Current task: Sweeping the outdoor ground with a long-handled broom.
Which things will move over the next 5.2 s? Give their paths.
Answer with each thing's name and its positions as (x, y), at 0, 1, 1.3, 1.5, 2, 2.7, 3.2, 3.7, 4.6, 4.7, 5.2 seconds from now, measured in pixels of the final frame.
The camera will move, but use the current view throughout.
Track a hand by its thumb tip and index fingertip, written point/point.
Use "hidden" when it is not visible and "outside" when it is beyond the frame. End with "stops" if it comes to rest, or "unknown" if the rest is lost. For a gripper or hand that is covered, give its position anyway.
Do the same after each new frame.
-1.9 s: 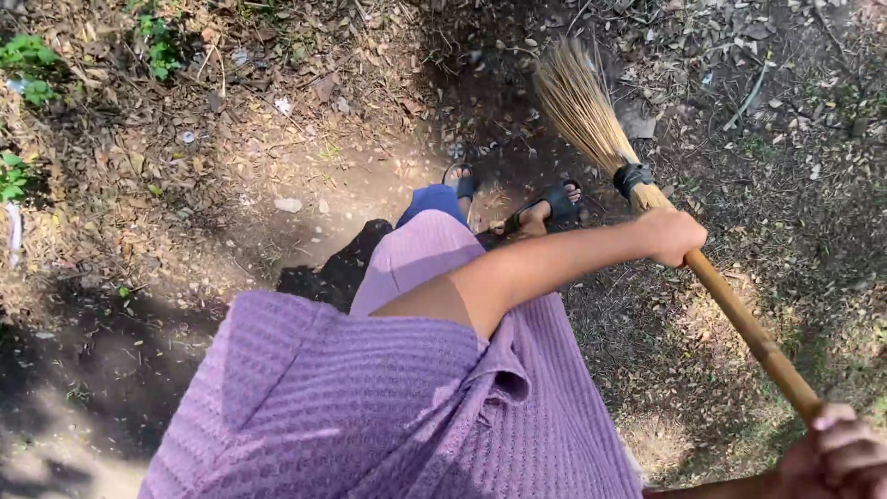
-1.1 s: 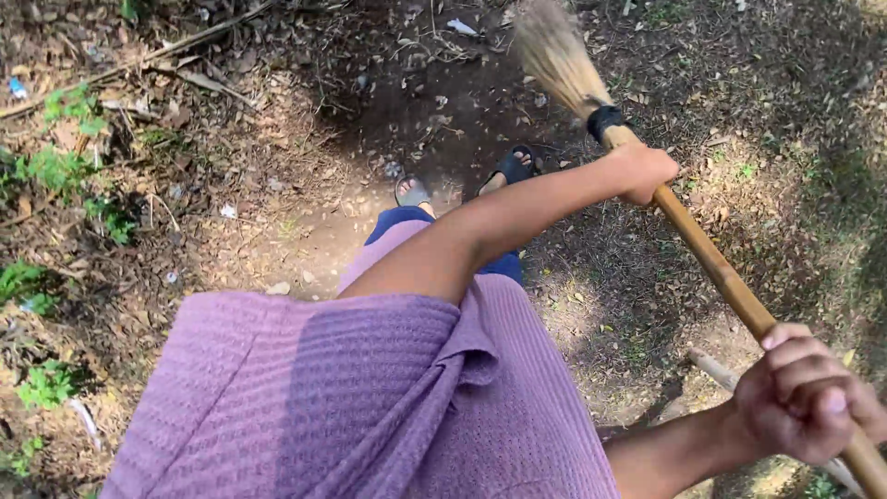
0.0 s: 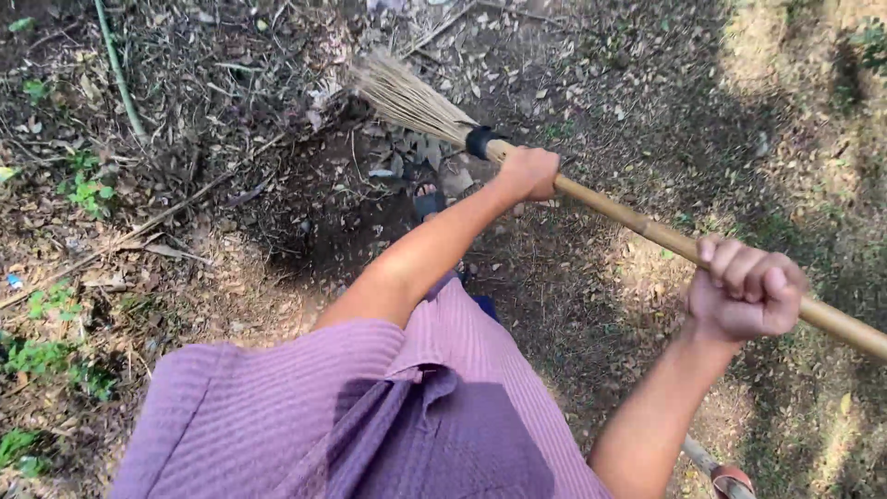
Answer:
long-handled straw broom: (589, 198) outside outside outside outside outside outside outside outside outside outside
left hand: (550, 190)/(542, 179) (606, 12)/(597, 7) outside (574, 38)/(567, 36) outside outside outside outside outside outside outside
right hand: (773, 275)/(747, 301) outside outside outside outside outside outside outside outside outside outside

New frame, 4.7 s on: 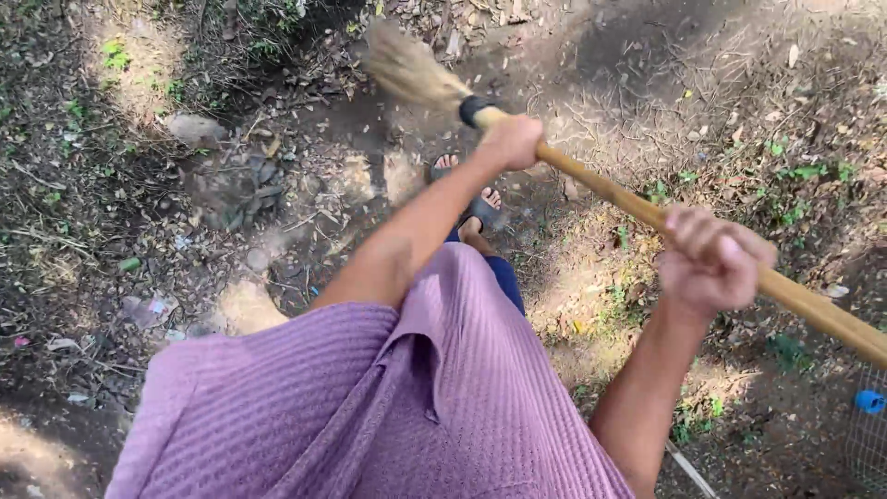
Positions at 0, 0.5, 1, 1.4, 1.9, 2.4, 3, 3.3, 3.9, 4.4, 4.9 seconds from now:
long-handled straw broom: (575, 169) (538, 143) outside (609, 12) outside outside outside outside outside outside outside
left hand: (535, 155)/(535, 150) (505, 146)/(504, 140) (717, 10)/(719, 5) (550, 41)/(550, 38) outside outside outside outside (562, 16)/(558, 12) outside (564, 39)/(558, 32)
right hand: (725, 243)/(716, 266) (654, 110)/(662, 136) outside outside outside outside outside outside outside outside outside

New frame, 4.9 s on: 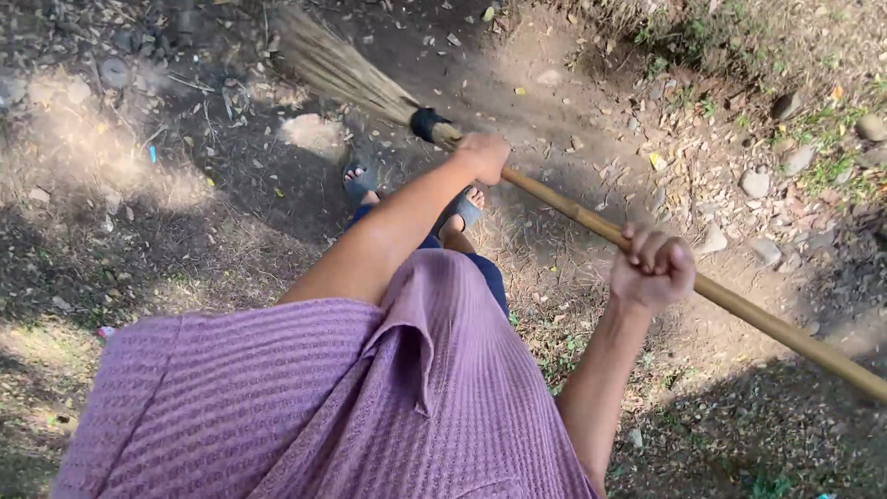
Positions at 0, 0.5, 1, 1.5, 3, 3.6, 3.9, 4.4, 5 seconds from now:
long-handled straw broom: (554, 200) (565, 284) (333, 128) (263, 7) (253, 85) (64, 76) (100, 60) (25, 80) outside
left hand: (495, 174)/(496, 165) (551, 259)/(552, 257) (306, 116)/(305, 106) (304, 6)/(304, 18) (149, 69)/(148, 76) outside outside outside outside
right hand: (680, 247)/(664, 271) (651, 359)/(648, 378) (390, 137)/(402, 162) outside (313, 86)/(316, 81) (179, 88)/(180, 85) (182, 58)/(184, 59) (119, 82)/(146, 84) outside

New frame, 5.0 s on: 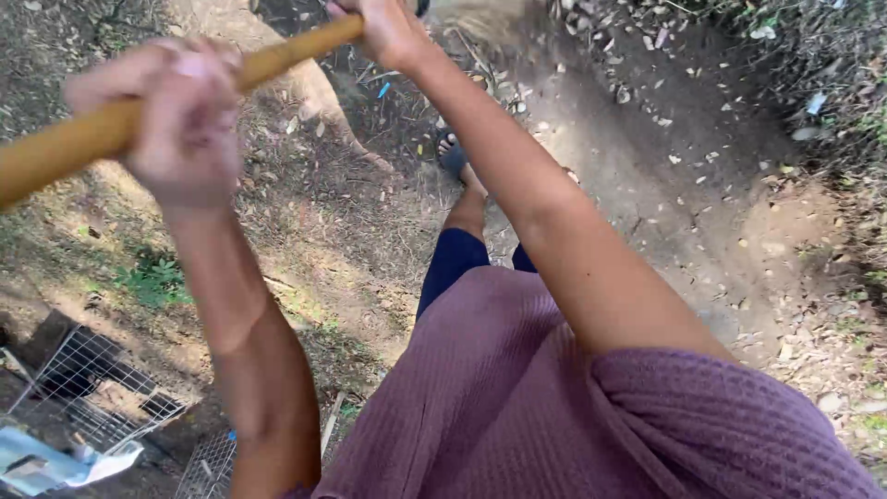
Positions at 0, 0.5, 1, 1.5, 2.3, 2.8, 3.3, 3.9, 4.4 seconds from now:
long-handled straw broom: (312, 44) (437, 96) outside (384, 113) (447, 155) (246, 13) outside outside (540, 80)
left hand: (197, 76)/(190, 98) (351, 39)/(334, 70) outside (321, 69)/(327, 66) (363, 145)/(370, 150) (125, 28)/(125, 38) outside outside (509, 9)/(514, 21)
right hand: (350, 35)/(359, 35) (481, 123)/(475, 105) unknown

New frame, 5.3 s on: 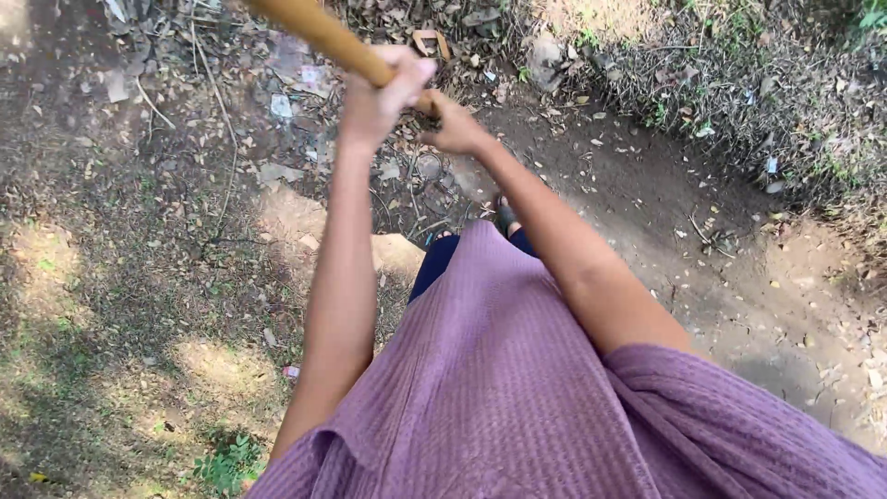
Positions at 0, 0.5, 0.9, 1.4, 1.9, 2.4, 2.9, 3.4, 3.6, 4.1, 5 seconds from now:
long-handled straw broom: (409, 94) (614, 188) (656, 276) (829, 439) (794, 422) (871, 394) (716, 347) (741, 391) (593, 321) (609, 363) (508, 350)
left hand: (426, 60)/(406, 90) (591, 183)/(577, 178) (588, 235)/(592, 231) (755, 384)/(754, 376) (743, 387)/(745, 389) (805, 355)/(806, 346) (647, 312)/(650, 307) (699, 358)/(697, 357) (548, 290)/(550, 280) (579, 307)/(585, 303) (496, 323)/(503, 319)
right hand: (421, 138)/(423, 89) (840, 241)/(807, 265) (809, 351)/(774, 362) outside outside outside outside/(871, 467) outside (735, 392)/(718, 413) outside outside

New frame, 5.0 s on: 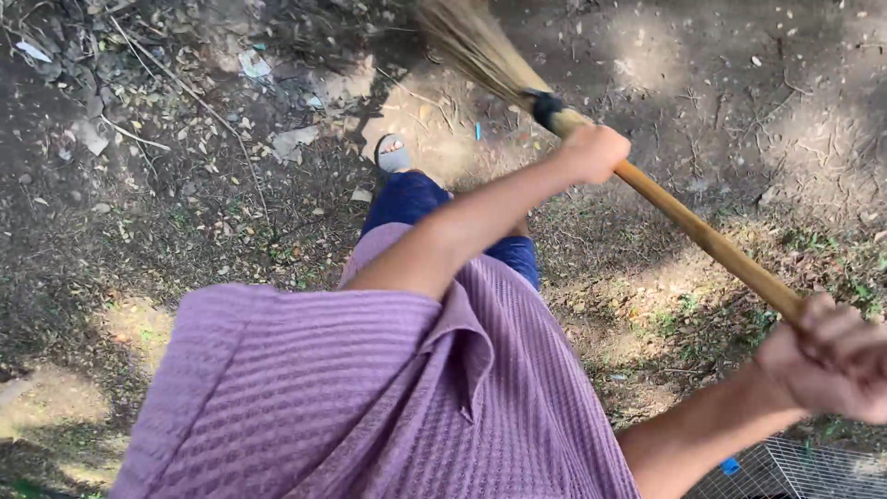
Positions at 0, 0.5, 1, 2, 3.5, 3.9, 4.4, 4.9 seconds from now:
long-handled straw broom: (640, 182) (433, 150) (561, 120) (594, 59) (511, 141) (394, 125) (439, 276) (336, 207)
left hand: (602, 166)/(607, 159) (384, 134)/(385, 130) (545, 105)/(550, 103) (590, 51)/(593, 52) (515, 138)/(520, 138) (376, 118)/(379, 111) (431, 262)/(435, 255) (334, 193)/(338, 186)
right hand: outside/(854, 372) (552, 166)/(546, 195) (742, 318)/(715, 340) (754, 215)/(715, 228) (633, 277)/(609, 302) (553, 185)/(548, 220) (527, 396)/(528, 415) (478, 398)/(470, 408)

